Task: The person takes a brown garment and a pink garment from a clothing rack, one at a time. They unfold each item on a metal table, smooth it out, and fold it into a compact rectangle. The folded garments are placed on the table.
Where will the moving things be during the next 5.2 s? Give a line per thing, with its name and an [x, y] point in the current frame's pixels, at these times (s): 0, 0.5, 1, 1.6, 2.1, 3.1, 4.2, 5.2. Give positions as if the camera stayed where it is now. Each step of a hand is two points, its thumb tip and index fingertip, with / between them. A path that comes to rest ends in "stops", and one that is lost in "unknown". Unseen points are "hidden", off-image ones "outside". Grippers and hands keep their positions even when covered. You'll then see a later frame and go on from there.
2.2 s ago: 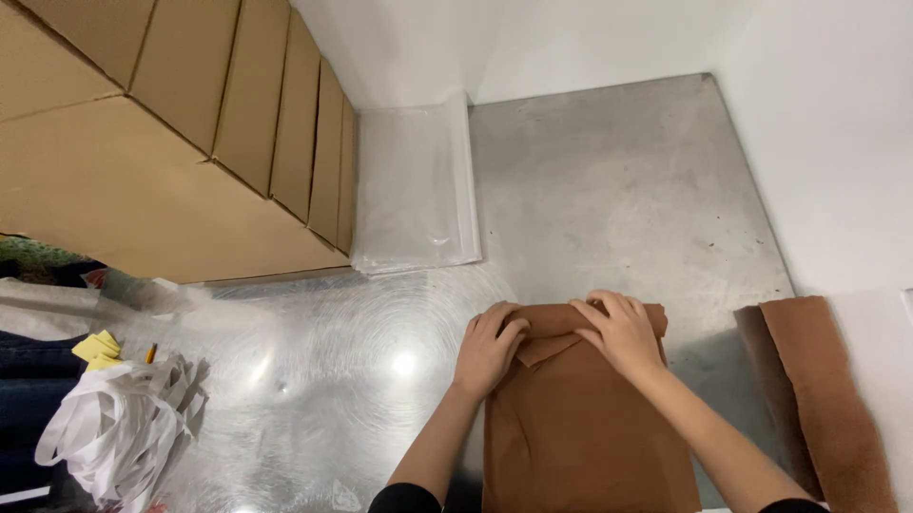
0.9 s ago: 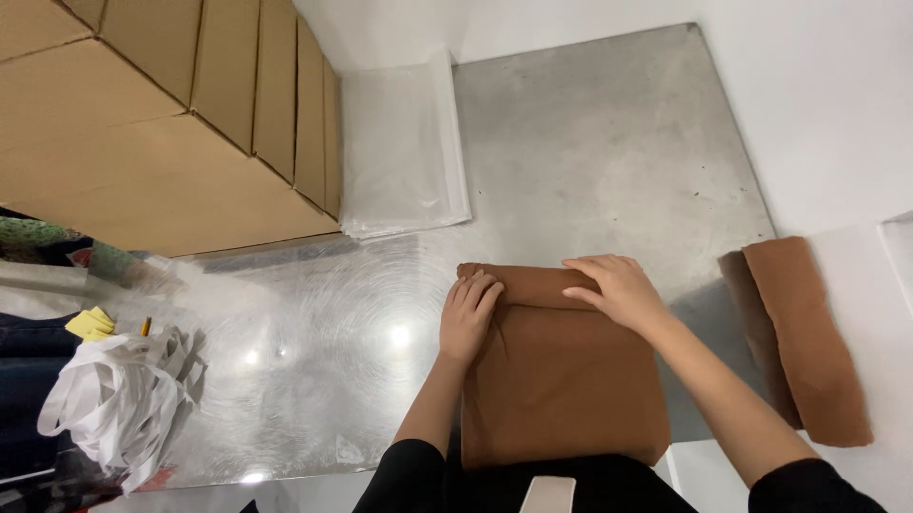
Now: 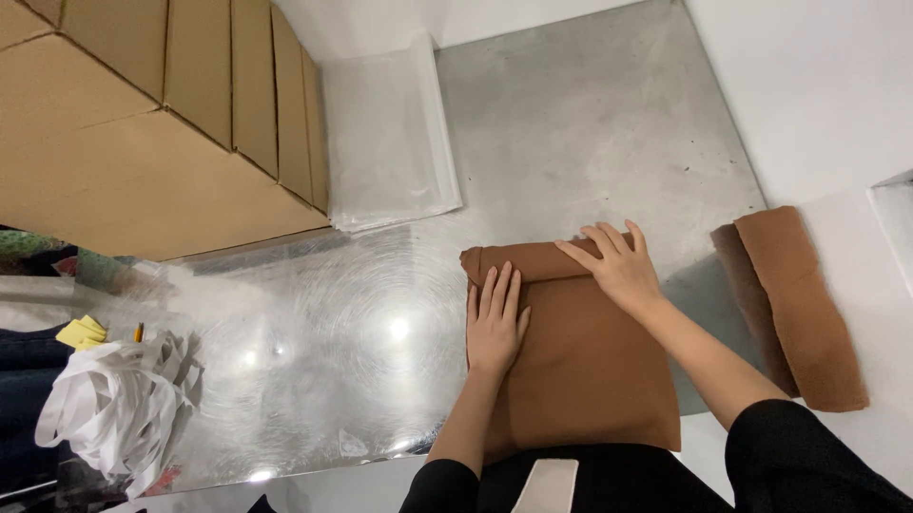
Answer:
brown garment: [568, 346] [567, 344] [560, 300] [557, 320] [561, 326] [556, 361] [556, 329] [779, 298]
left hand: [526, 305]/[518, 272] [519, 314]/[517, 282] [498, 288]/[467, 259] [481, 287]/[471, 271] [517, 276]/[537, 252] [540, 347]/[537, 311] [522, 352]/[542, 331] [585, 342]/[589, 316]
right hand: [589, 256]/[560, 240] [558, 276]/[551, 241] [574, 235]/[570, 204] [554, 301]/[551, 266] [577, 265]/[580, 230] [563, 350]/[573, 299] [571, 348]/[575, 303] [754, 345]/[782, 318]

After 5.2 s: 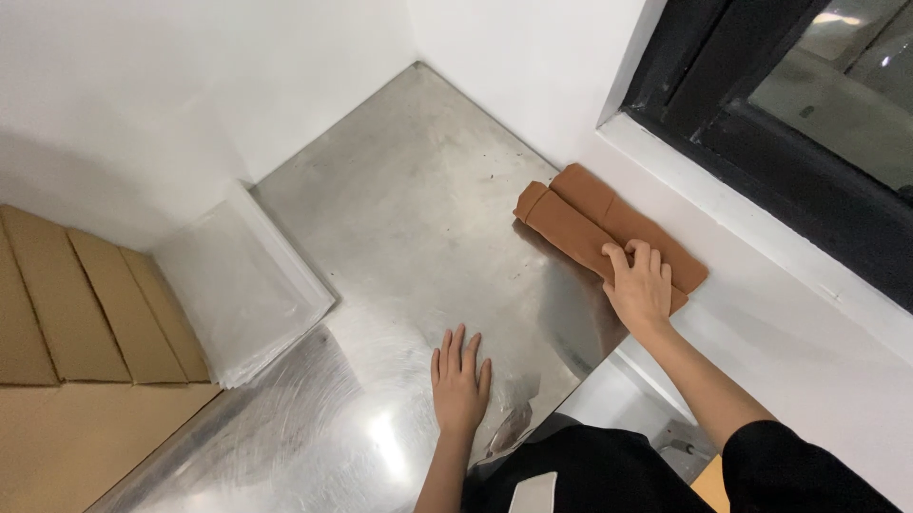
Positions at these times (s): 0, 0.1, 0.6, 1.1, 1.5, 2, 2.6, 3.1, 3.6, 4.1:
left hand: [486, 360]/[478, 336] [486, 359]/[477, 334] [486, 343]/[477, 314] [368, 435]/[352, 424] outside outside outside unknown
right hand: [610, 281]/[609, 252] [614, 281]/[612, 255] [561, 276]/[573, 242] [383, 370]/[352, 348] outside outside unknown

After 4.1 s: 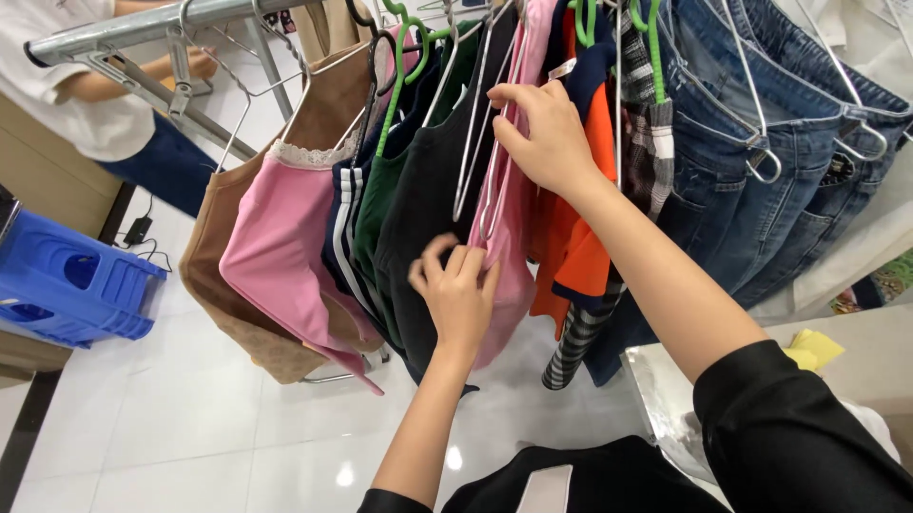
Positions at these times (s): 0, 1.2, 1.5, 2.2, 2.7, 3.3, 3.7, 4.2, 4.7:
pink short-sleeved T-shirt: [506, 221] [540, 318] [562, 369] outside outside outside outside outside outside
left hand: [489, 258]/[483, 264] [545, 248]/[546, 238] [568, 329]/[566, 320] outside outside outside outside unknown
right hand: [501, 118]/[487, 98] [626, 215]/[605, 179] [571, 350]/[585, 323] outside unknown

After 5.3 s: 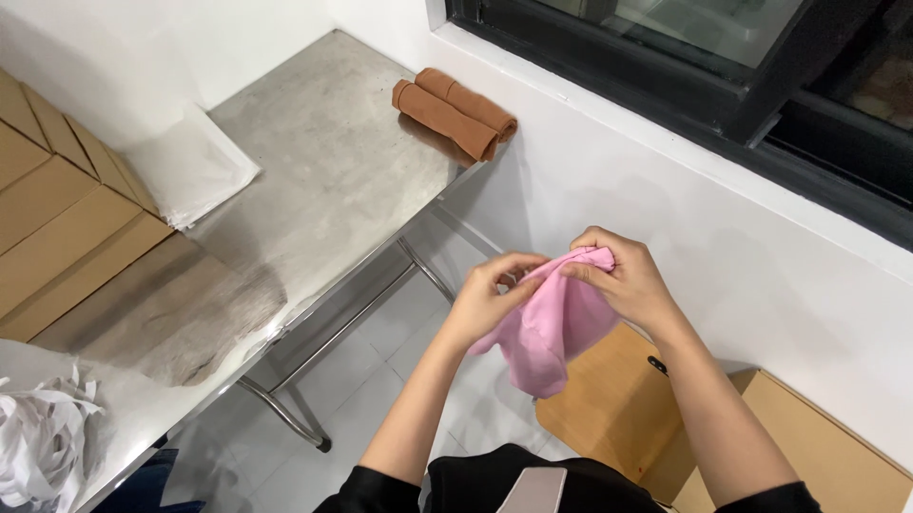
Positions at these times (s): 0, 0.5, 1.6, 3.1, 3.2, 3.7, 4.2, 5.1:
pink short-sleeved T-shirt: [549, 316] [570, 308] [571, 281] outside [216, 8] [315, 204] [330, 218] [323, 223]
left hand: [543, 280]/[549, 257] [530, 284]/[551, 277] [457, 265]/[453, 263] outside [127, 22]/[127, 12] [224, 251]/[227, 260] [262, 276]/[264, 282] [225, 278]/[241, 276]
right hand: [555, 269]/[568, 261] [588, 270]/[588, 257] [643, 252]/[649, 226] outside [266, 1]/outside [314, 282]/[313, 282] [325, 279]/[323, 275] [290, 238]/[285, 228]

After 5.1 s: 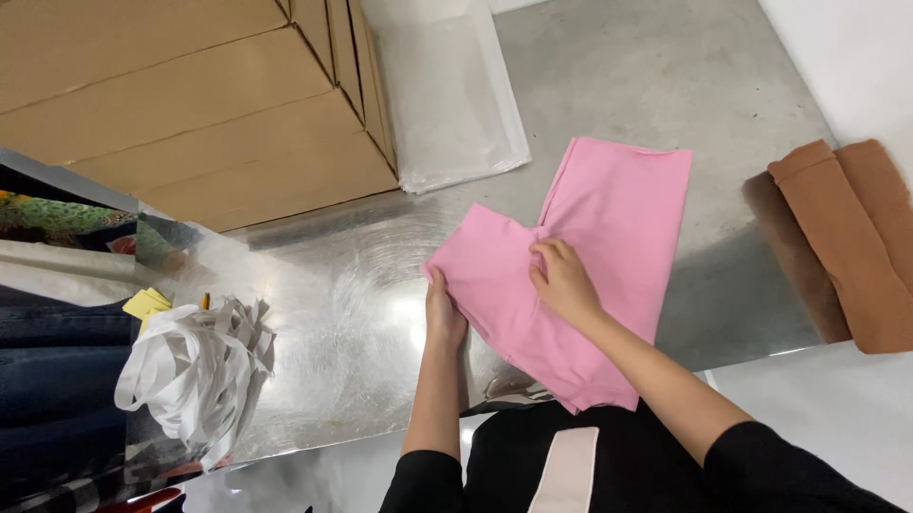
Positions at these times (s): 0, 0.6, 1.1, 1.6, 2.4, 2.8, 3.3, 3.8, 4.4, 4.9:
pink short-sleeved T-shirt: [578, 268] [586, 261] [595, 266] [606, 256] [604, 243] [610, 233] [610, 235] [615, 237] [618, 242] [626, 237]
left hand: [432, 264]/[444, 257] [513, 240]/[513, 231] [561, 342]/[554, 309] [585, 347]/[584, 319] [554, 334]/[549, 328] [560, 308]/[550, 296] [565, 334]/[557, 316] [574, 291]/[561, 285] [581, 273]/[561, 283] [591, 316]/[585, 285]
right hand: [532, 268]/[531, 250] [542, 281]/[525, 263] [609, 309]/[619, 254] [557, 271]/[551, 234] [647, 362]/[643, 352] [609, 347]/[601, 331] [610, 321]/[603, 307] [648, 299]/[655, 286] [601, 328]/[616, 302] [600, 309]/[610, 297]

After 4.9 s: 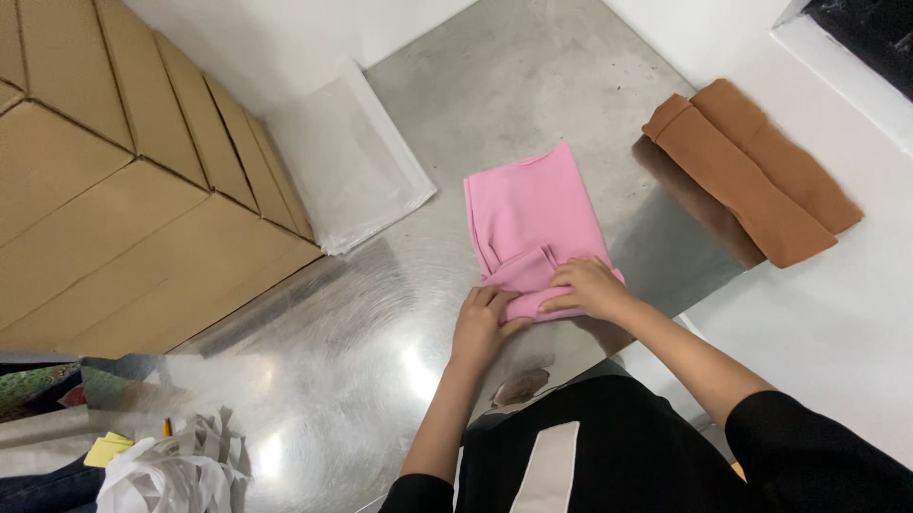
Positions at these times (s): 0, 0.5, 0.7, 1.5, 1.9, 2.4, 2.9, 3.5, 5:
pink short-sleeved T-shirt: [539, 237] [535, 231] [534, 226] [533, 239] [527, 240] [521, 240] [525, 235] [527, 263] [674, 189]
left hand: [530, 321]/[517, 294] [511, 268]/[500, 271] [513, 267]/[501, 266] [514, 260]/[504, 257] [490, 240]/[471, 226] [459, 221]/[456, 222] [522, 282]/[501, 246] [496, 258]/[487, 263] [556, 263]/[541, 240]
right hand: [541, 310]/[549, 295] [534, 306]/[537, 271] [528, 303]/[536, 270] [542, 313]/[542, 260] [532, 299]/[529, 259] [527, 293]/[529, 256] [526, 272]/[538, 247] [527, 306]/[524, 264] [673, 224]/[707, 190]

